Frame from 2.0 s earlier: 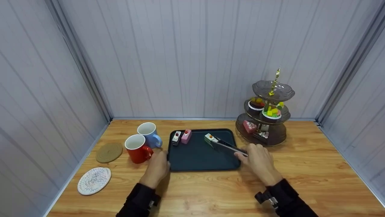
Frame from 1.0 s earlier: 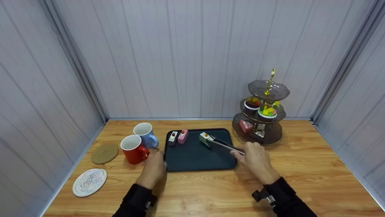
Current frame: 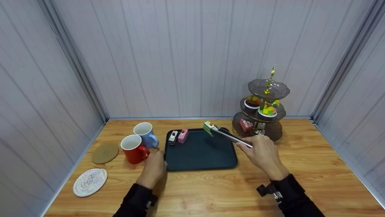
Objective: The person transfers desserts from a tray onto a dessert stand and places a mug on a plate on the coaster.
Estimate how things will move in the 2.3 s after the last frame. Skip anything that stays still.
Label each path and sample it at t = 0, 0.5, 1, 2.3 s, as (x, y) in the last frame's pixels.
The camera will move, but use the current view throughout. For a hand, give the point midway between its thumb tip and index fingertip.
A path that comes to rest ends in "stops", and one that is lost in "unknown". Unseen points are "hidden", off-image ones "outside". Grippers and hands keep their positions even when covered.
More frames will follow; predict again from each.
metal serving tongs: (231, 137) (234, 133) (238, 126) (248, 106)
green layered cake slice: (209, 127) (210, 123) (214, 115) (226, 93)
right hand: (236, 142) (238, 138) (243, 132) (256, 113)

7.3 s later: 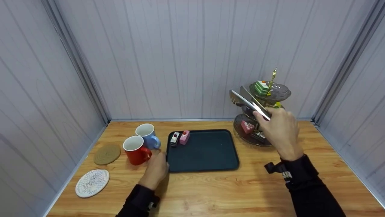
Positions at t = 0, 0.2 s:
metal serving tongs: (252, 105) (244, 109)
right hand: (256, 111) (249, 117)

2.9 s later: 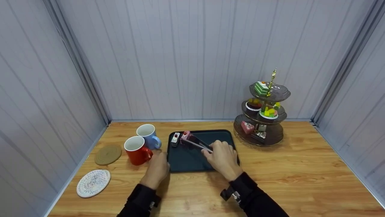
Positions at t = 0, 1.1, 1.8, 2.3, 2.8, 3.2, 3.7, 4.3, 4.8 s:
metal serving tongs: (199, 143) (196, 143) (199, 141) (199, 141) (201, 142) (203, 141) (207, 140) (214, 140) (222, 137)
pink cake slice: (185, 136) (186, 135) (187, 135) (187, 134) (188, 135) (189, 135) (191, 134) (197, 133) (203, 128)
right hand: (203, 149) (201, 150) (206, 149) (206, 149) (206, 147) (209, 146) (213, 146) (220, 145) (227, 141)

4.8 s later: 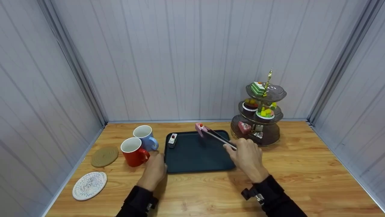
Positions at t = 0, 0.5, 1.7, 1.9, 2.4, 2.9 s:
metal serving tongs: (219, 137) (226, 133) (239, 123) (243, 122) (249, 118) (257, 115)
pink cake slice: (200, 128) (207, 122) (217, 109) (220, 107) (227, 103) (234, 99)
right hand: (224, 142) (231, 137) (244, 129) (246, 128) (254, 126) (262, 124)

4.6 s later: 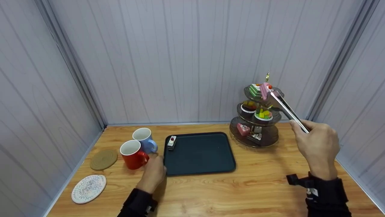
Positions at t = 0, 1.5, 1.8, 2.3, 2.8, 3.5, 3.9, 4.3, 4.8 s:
metal serving tongs: (288, 110) (290, 95) (287, 95) (285, 97) (286, 96) (289, 98) (288, 100) (282, 103) (268, 107)
pink cake slice: (266, 90) (272, 82) (269, 84) (267, 87) stops
right hand: (293, 119) (295, 103) (291, 101) (289, 103) (290, 102) (295, 106) (294, 109) (290, 112) (274, 118)

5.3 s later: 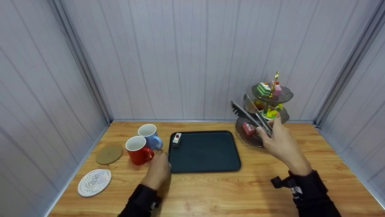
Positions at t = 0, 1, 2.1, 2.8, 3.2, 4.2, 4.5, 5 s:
metal serving tongs: (253, 117) (226, 130) (202, 145) (190, 149) (186, 151) (189, 147) stops
right hand: (260, 124) (230, 138) (208, 152) (196, 155) (191, 157) stops

